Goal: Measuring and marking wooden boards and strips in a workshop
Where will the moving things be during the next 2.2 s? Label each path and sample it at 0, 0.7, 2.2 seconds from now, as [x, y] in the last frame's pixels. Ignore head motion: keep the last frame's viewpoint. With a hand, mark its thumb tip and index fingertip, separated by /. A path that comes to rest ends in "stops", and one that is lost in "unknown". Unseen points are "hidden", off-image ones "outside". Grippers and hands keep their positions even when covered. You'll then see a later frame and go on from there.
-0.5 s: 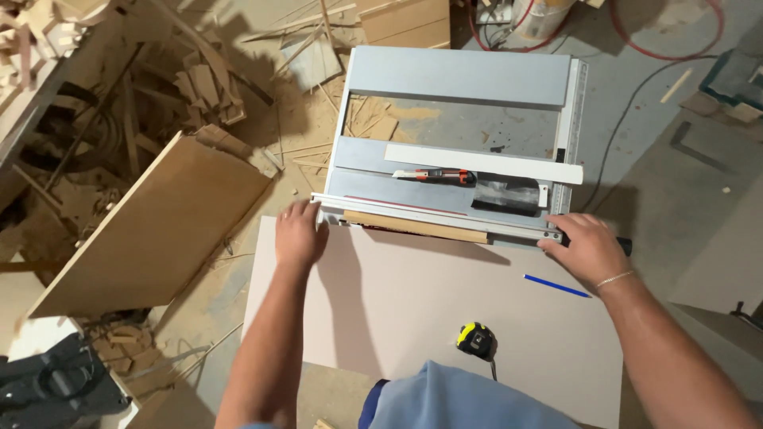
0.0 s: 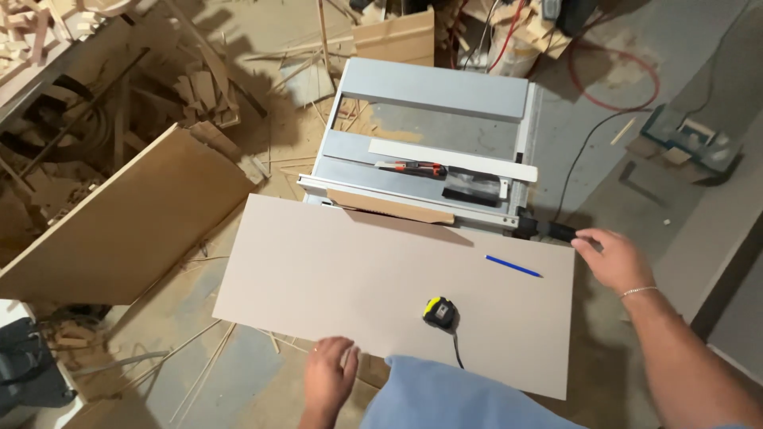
left hand: [354, 348]/[352, 344] [381, 421]/outside [490, 294]/[471, 289]
right hand: [577, 241]/[577, 237] [619, 304]/[611, 293] [497, 215]/[482, 203]

